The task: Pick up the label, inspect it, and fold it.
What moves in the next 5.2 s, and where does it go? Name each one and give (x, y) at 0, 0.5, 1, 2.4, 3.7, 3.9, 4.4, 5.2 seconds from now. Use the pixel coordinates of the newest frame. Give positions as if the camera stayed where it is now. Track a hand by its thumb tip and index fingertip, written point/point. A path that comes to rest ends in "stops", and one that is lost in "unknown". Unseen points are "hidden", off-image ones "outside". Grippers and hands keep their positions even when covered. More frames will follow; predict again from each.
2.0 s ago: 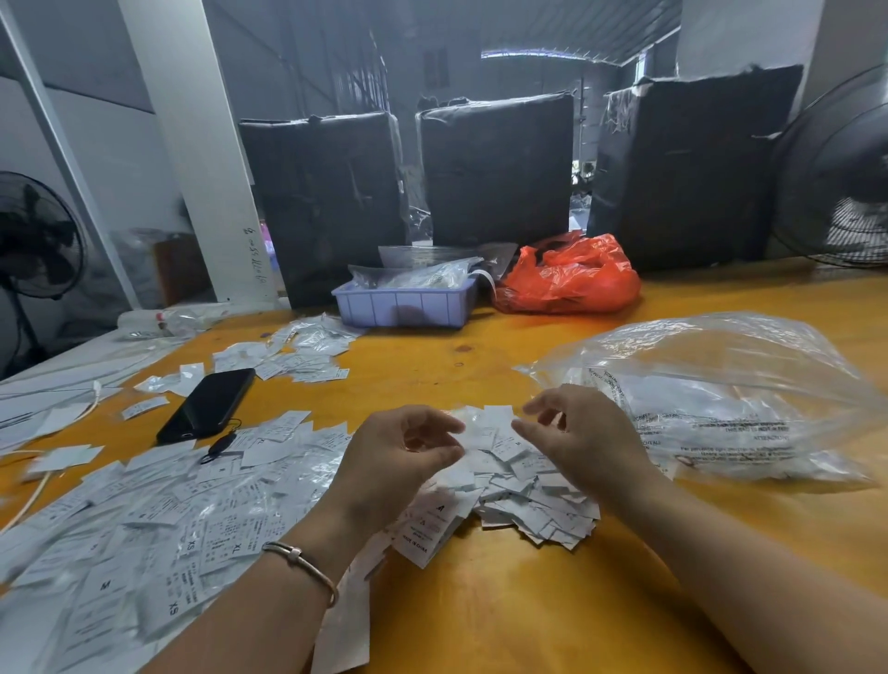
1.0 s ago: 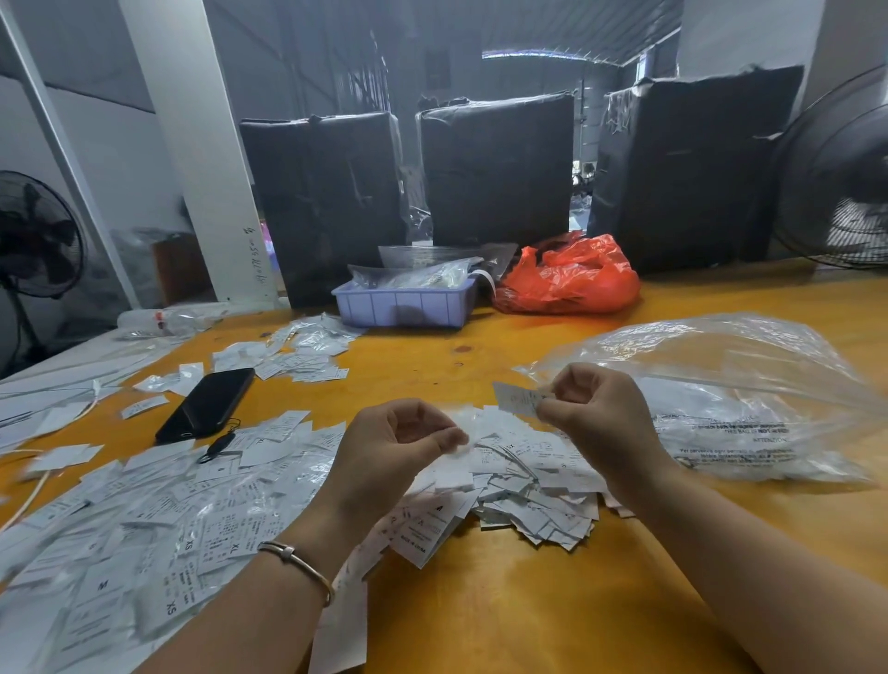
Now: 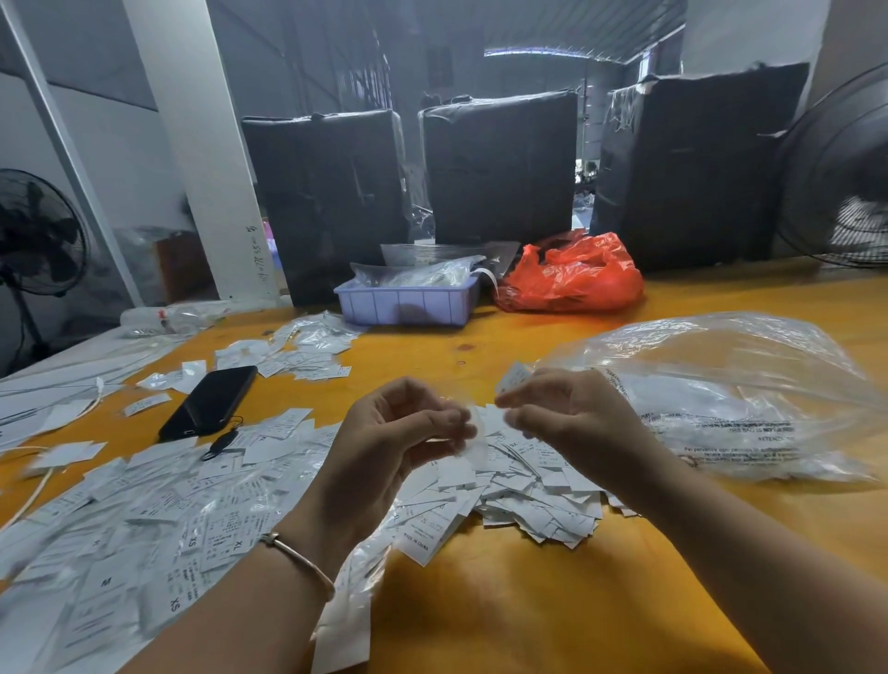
white printed label: (515, 379) (495, 400) (546, 346) (467, 451) hidden hidden hidden hidden
small clear plastic pouch: (468, 436) (474, 439) (477, 435) (463, 461) hidden hidden hidden hidden
small clear plastic pouch: hidden hidden hidden hidden hidden hidden (471, 427) (407, 399)
left hand: (463, 422)/(447, 417) (499, 460)/(473, 461) (486, 445)/(481, 439) (483, 438)/(481, 438) (415, 433)/(440, 435) (421, 435)/(444, 438) (488, 450)/(482, 402) (415, 407)/(416, 406)
right hand: (498, 411)/(489, 405) (488, 432)/(500, 440) (530, 371)/(550, 326) (489, 419)/(472, 412) (655, 374)/(645, 385) (617, 379)/(614, 389) (488, 440)/(486, 422) (460, 458)/(447, 400)

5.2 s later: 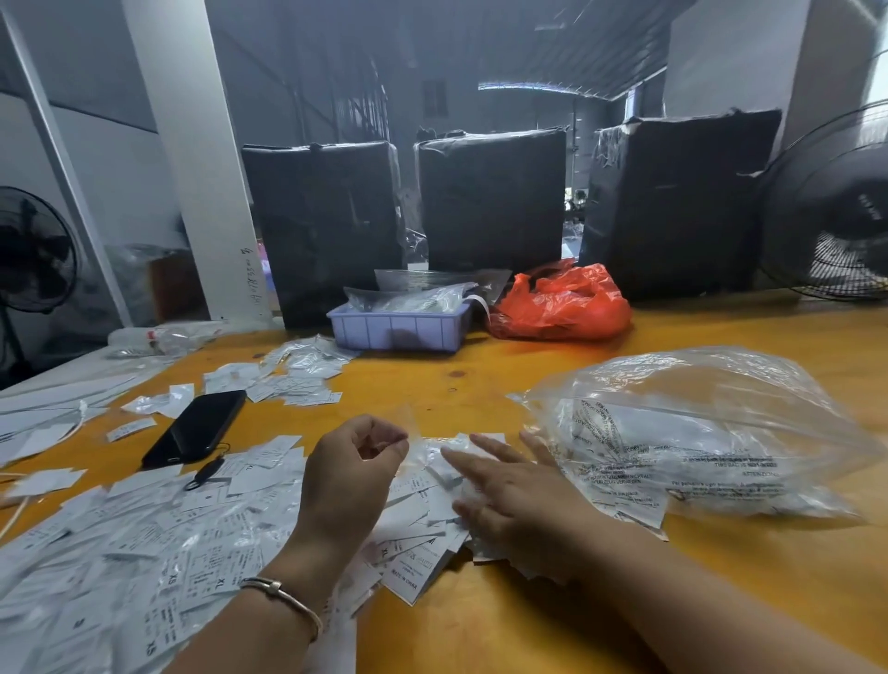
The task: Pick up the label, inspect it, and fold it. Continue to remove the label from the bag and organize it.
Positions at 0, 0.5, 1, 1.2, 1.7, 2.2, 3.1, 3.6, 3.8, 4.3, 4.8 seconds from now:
white printed label: hidden hidden hidden hidden hidden (463, 491) (498, 425) (453, 395) (458, 392) (461, 407) (462, 425)
small clear plastic pouch: (398, 429) (417, 437) (406, 440) (426, 457) (435, 468) (436, 467) (450, 471) (444, 463) (444, 456) (442, 461) (443, 464)
left hand: (406, 438)/(407, 438) (418, 444)/(422, 448) (398, 445)/(405, 442) (415, 458)/(426, 454) (430, 463)/(434, 466) (430, 468)/(425, 465) (454, 480)/(453, 468) (443, 468)/(445, 457) (444, 468)/(438, 448) stops
right hand: (450, 491)/(438, 430) (478, 470)/(471, 452) (449, 504)/(440, 465) (451, 505)/(439, 490) (454, 494)/(459, 468) (468, 498)/(473, 483) (513, 429)/(511, 421) (458, 392)/(447, 388) (462, 397)/(461, 389) (464, 413)/(463, 403) (464, 428)/(461, 421)

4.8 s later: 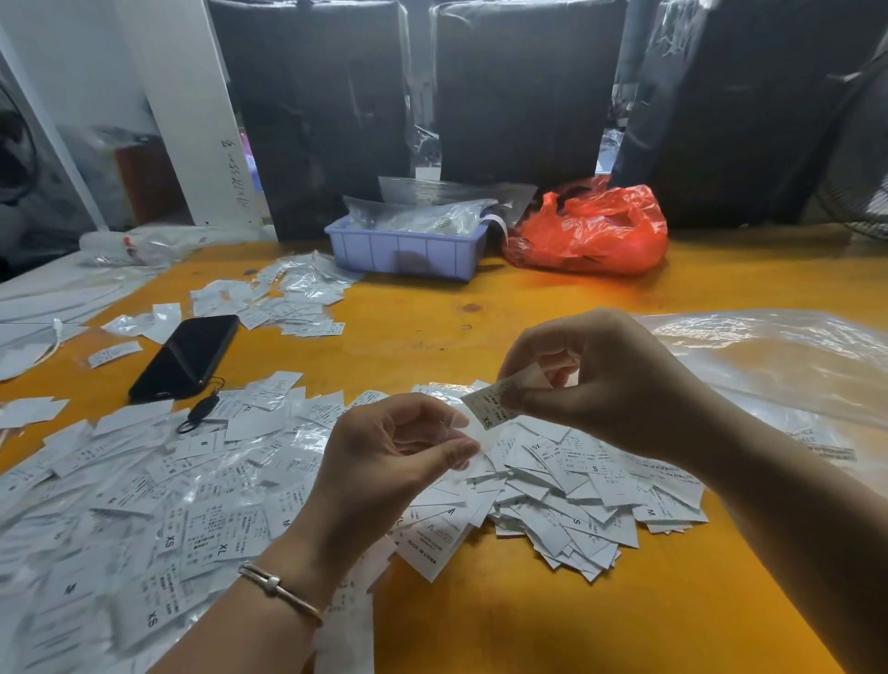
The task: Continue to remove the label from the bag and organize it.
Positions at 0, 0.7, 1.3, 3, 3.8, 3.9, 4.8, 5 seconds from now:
white printed label: (499, 399) (470, 420) (451, 459) (323, 604) stops
small clear plastic pouch: (469, 434) (463, 441) (451, 456) (323, 604) stops
small clear plastic pouch: hidden hidden hidden hidden (501, 389) (499, 388) (444, 425) (457, 430)
left hand: (476, 450)/(465, 424) (478, 438)/(475, 424) (457, 428)/(469, 416) (369, 218)/(391, 201) (511, 451)/(512, 380) (505, 421)/(510, 391) (410, 399)/(459, 401) (429, 410)/(476, 411)
right hand: (501, 402)/(499, 395) (491, 403)/(478, 389) (517, 507)/(452, 407) (696, 385)/(689, 397) (528, 381)/(510, 377) (526, 381)/(508, 377) (503, 480)/(489, 430) (543, 474)/(509, 413)

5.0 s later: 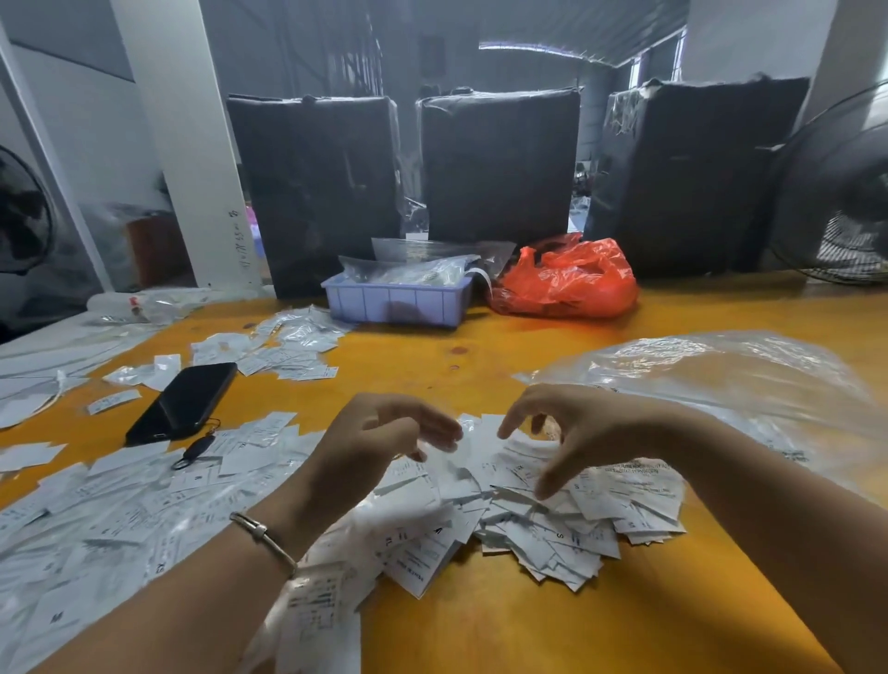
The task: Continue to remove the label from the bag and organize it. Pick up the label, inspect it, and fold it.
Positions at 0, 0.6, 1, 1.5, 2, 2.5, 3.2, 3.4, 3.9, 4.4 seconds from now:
white printed label: hidden (508, 443) (494, 414) (494, 430) (500, 370) (473, 390) (475, 419) (471, 429) (460, 427) (442, 463)
small clear plastic pouch: (441, 447) (453, 450) (448, 435) (448, 436) (459, 441) (461, 443) (462, 442) (463, 444) (456, 444) (442, 463)
left hand: (415, 428)/(459, 429) (456, 459)/(456, 424) (452, 447)/(450, 412) (443, 430)/(451, 416) (448, 435)/(450, 428) (464, 445)/(458, 441) (462, 440)/(453, 442) (465, 446)/(455, 447) stops
right hand: (526, 491)/(492, 435) (501, 425)/(510, 417) (496, 414)/(502, 400) (491, 437)/(503, 433) (502, 397)/(504, 389) (491, 385)/(494, 374) (486, 410)/(489, 402) (478, 421)/(477, 410) (482, 404)/(467, 397) (466, 427)/(459, 427)

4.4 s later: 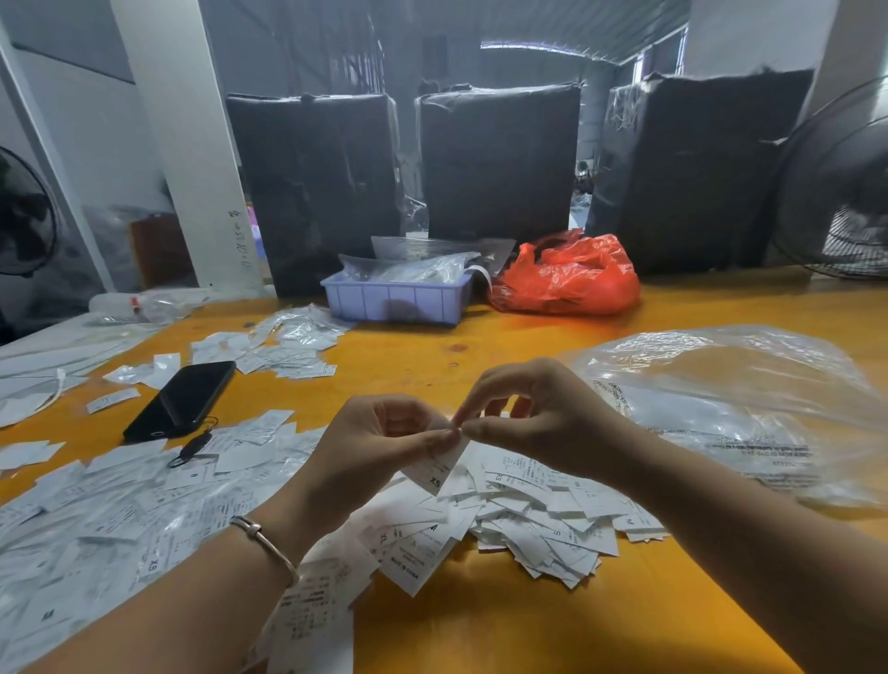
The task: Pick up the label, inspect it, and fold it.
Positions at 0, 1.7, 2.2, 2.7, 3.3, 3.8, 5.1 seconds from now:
small clear plastic pouch: hidden hidden hidden hidden (459, 433) (454, 435) (427, 403)
left hand: (457, 436)/(456, 440) (343, 435)/(363, 437) (373, 439)/(404, 439) (392, 437)/(413, 439) (475, 450)/(468, 391) (448, 447)/(437, 449) (433, 435)/(437, 418)
right hand: (461, 423)/(453, 423) (642, 398)/(636, 407) unknown

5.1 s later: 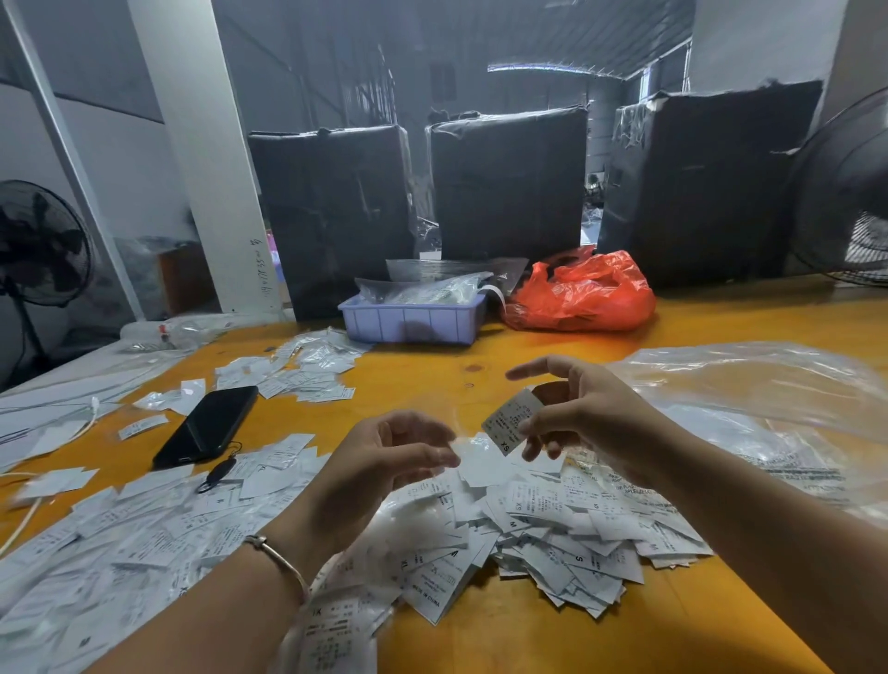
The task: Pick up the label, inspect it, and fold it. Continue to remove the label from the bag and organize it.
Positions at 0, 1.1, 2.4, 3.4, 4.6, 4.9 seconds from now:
white printed label: (512, 421) (509, 481) (505, 409) (516, 381) (499, 421) (500, 418)
small clear plastic pouch: (444, 428) (483, 489) (476, 463) stops
left hand: (450, 460)/(454, 442) (479, 489)/(481, 482) (474, 471)/(472, 457) (473, 467)/(469, 456) (477, 470)/(478, 461) (475, 469)/(476, 461)
right hand: (519, 437)/(508, 381) (499, 469)/(496, 472) (515, 402)/(513, 392) (526, 371)/(502, 327) (511, 421)/(503, 402) (510, 412)/(506, 403)

